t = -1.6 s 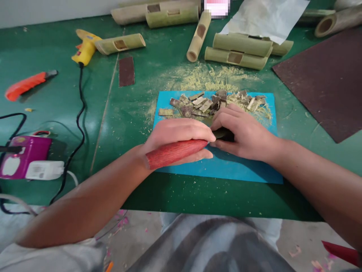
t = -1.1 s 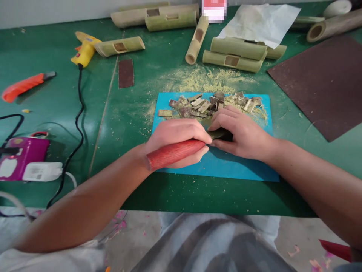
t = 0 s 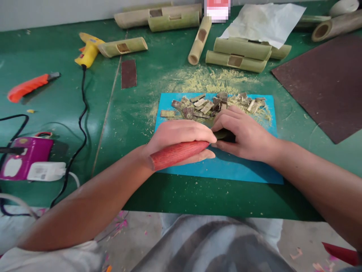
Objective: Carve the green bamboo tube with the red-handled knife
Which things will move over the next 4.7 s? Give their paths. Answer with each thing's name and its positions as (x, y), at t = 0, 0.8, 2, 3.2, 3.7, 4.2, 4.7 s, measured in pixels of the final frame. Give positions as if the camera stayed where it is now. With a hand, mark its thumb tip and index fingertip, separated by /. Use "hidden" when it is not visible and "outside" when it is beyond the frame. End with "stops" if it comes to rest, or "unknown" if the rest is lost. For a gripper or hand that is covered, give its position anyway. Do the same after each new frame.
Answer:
red-handled carving knife: (180, 153) (178, 151) (164, 159) (169, 157) (162, 146) (158, 147) (157, 146)
dark green bamboo tube: (223, 136) (221, 136) (215, 137) (218, 136) (217, 136) stops
left hand: (189, 160)/(189, 146) (184, 152)/(187, 147) (172, 145)/(173, 152) (172, 144)/(173, 152) (171, 138)/(174, 144) (169, 138)/(170, 147) (170, 138)/(171, 147)

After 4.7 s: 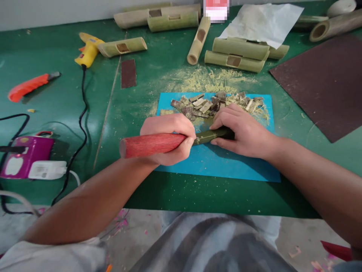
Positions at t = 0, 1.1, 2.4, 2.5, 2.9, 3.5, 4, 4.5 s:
red-handled carving knife: (156, 145) (154, 142) (167, 142) (167, 141) (158, 150) (177, 149) (179, 147) (178, 142)
left hand: (168, 137)/(169, 146) (170, 135)/(167, 144) (180, 140)/(178, 143) (178, 139)/(178, 144) (170, 138)/(172, 148) (183, 151)/(188, 145) (185, 155)/(187, 146) (181, 146)/(187, 142)

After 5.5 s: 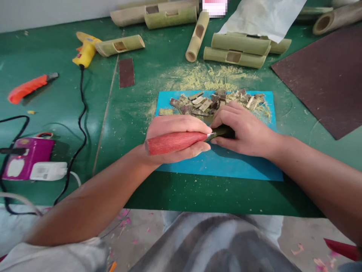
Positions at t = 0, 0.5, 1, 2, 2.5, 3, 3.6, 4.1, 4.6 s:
red-handled carving knife: (178, 141) (172, 149) (179, 146) (180, 141) (181, 146) (168, 160) (181, 152) (180, 148) (168, 158)
left hand: (184, 146)/(186, 140) (177, 141)/(180, 145) (185, 148)/(185, 143) (187, 149)/(186, 139) (186, 145)/(187, 142) (173, 146)/(179, 152) (189, 157)/(190, 145) (185, 144)/(186, 144) (173, 143)/(176, 147)

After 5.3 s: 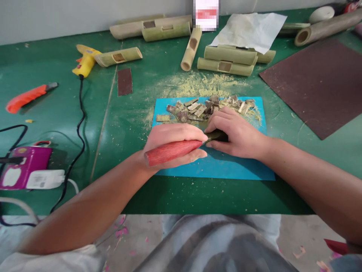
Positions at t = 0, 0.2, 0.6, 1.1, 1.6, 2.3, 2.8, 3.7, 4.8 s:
red-handled carving knife: (174, 151) (176, 153) (162, 158) (169, 148) (174, 147) (160, 160) (166, 149) (163, 152) (155, 148)
dark green bamboo tube: (215, 136) (216, 136) (211, 136) (213, 135) (215, 135) (209, 137) (211, 135) (209, 135) (206, 135)
left hand: (182, 154)/(180, 145) (184, 154)/(182, 146) (168, 144)/(171, 151) (178, 149)/(177, 145) (181, 152)/(180, 146) (166, 146)/(168, 152) (172, 143)/(174, 146) (170, 141)/(172, 148) (165, 139)/(165, 146)

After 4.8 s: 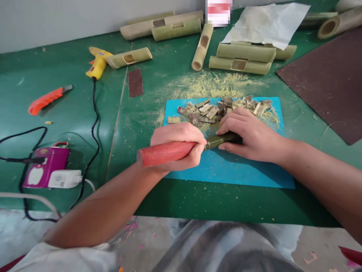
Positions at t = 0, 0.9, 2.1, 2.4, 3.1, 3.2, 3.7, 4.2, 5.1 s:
red-handled carving knife: (170, 153) (163, 149) (165, 149) (166, 150) (165, 150) (165, 150) (165, 149) (168, 149) (165, 152)

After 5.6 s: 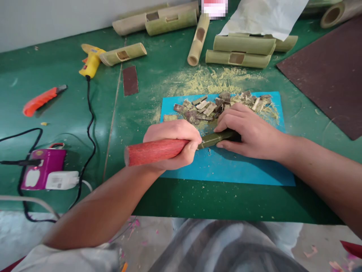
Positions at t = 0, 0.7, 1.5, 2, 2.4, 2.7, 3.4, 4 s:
red-handled carving knife: (159, 150) (161, 152) (162, 149) (163, 150) (171, 145) (161, 146) stops
left hand: (175, 141)/(175, 150) (174, 141)/(175, 150) (174, 140)/(175, 148) (175, 141)/(176, 150) (183, 140)/(181, 143) (175, 138)/(176, 147) (176, 138)/(176, 148) (178, 137)/(179, 145)

